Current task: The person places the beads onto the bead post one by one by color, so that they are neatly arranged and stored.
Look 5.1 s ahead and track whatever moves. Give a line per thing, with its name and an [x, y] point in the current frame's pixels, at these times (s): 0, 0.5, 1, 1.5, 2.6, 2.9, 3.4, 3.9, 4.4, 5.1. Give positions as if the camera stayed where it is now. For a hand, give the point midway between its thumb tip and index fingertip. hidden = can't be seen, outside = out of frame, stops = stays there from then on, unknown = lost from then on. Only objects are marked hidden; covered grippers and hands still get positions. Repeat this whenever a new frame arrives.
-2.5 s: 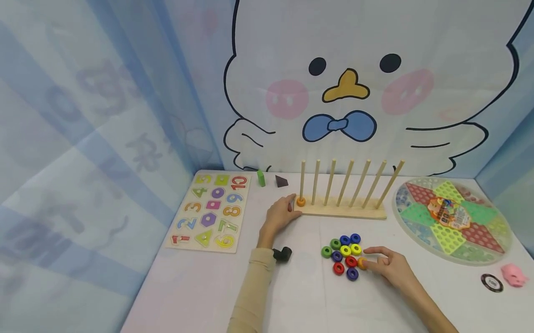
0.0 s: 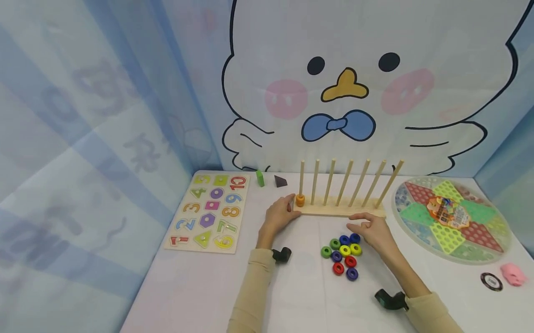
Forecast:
blue ring bead: [355, 239] [354, 237] [349, 219] [326, 161] [312, 202] stops
blue ring bead: [344, 240] [344, 240] [344, 240] [344, 240] [344, 240] [344, 240] [343, 238] [341, 227] [327, 168] [314, 160]
right hand: [348, 219] [355, 235] [350, 217] [328, 162] [333, 187] [343, 219] [345, 238] [343, 225] [332, 169] [320, 159]

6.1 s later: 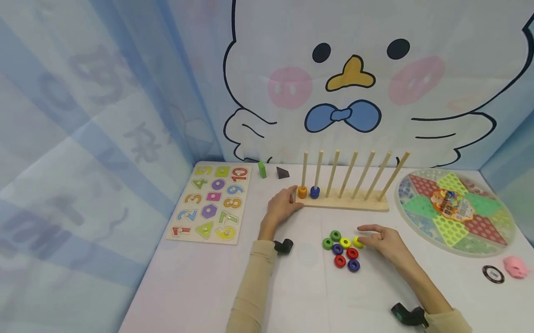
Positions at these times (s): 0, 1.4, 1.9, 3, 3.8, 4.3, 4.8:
yellow ring bead: [358, 242] [346, 146] [337, 152] [327, 195] stops
yellow ring bead: [345, 242] [345, 242] [345, 242] [345, 240] [345, 183] [341, 146] [337, 153]
right hand: [358, 232] [346, 149] [338, 152] [344, 237] [345, 183] [341, 149] [338, 150]

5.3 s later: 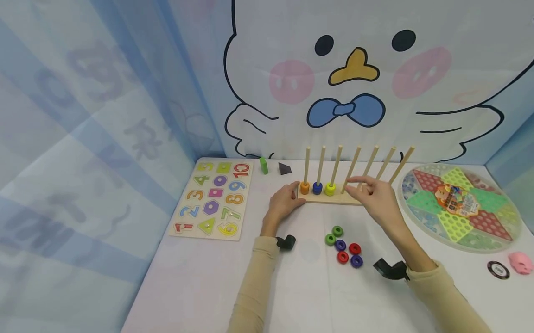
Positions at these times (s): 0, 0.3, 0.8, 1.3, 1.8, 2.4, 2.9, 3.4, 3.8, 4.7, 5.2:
red ring bead: [355, 249] [355, 249] [355, 247] [354, 239] [357, 180] [363, 140] [343, 188] stops
red ring bead: [342, 257] [342, 257] [342, 257] [342, 257] [342, 257] [342, 257] [342, 257] [342, 257] [342, 257] [343, 256] [357, 197]
right hand: [348, 184] [351, 218] [354, 243] [352, 236] [356, 182] [363, 142] [360, 147] [350, 200] [347, 239] [344, 252] [359, 199]

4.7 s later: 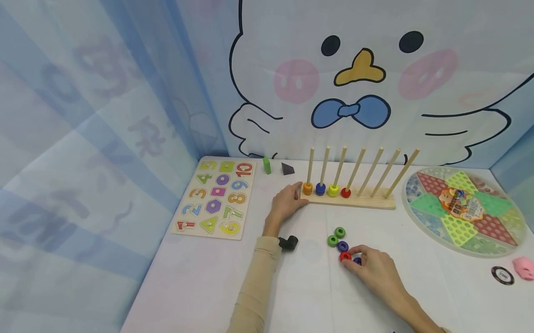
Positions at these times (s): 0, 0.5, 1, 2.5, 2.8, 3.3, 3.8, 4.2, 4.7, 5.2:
red ring bead: [345, 257] [360, 199] [371, 143] [348, 189] stops
green ring bead: [340, 232] [340, 232] [340, 232] [340, 232] [340, 231] [348, 212] [383, 148] [384, 145] [360, 193] [360, 193]
right hand: [346, 254] [363, 201] [374, 146] [345, 228] [340, 230] [348, 210] [383, 150] [384, 145] [381, 156] [352, 205]

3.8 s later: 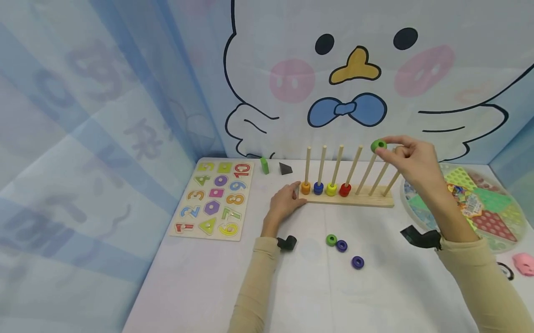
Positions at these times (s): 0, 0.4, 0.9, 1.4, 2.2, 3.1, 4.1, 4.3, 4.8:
green ring bead: [379, 146] [380, 143] [357, 192] stops
green ring bead: [331, 240] [331, 240] [331, 240] [331, 240] [331, 240] [387, 139] [359, 188] stops
right hand: [379, 148] [380, 143] [378, 155] [350, 204] [332, 238] [387, 143] [368, 189] [355, 216] [345, 244]

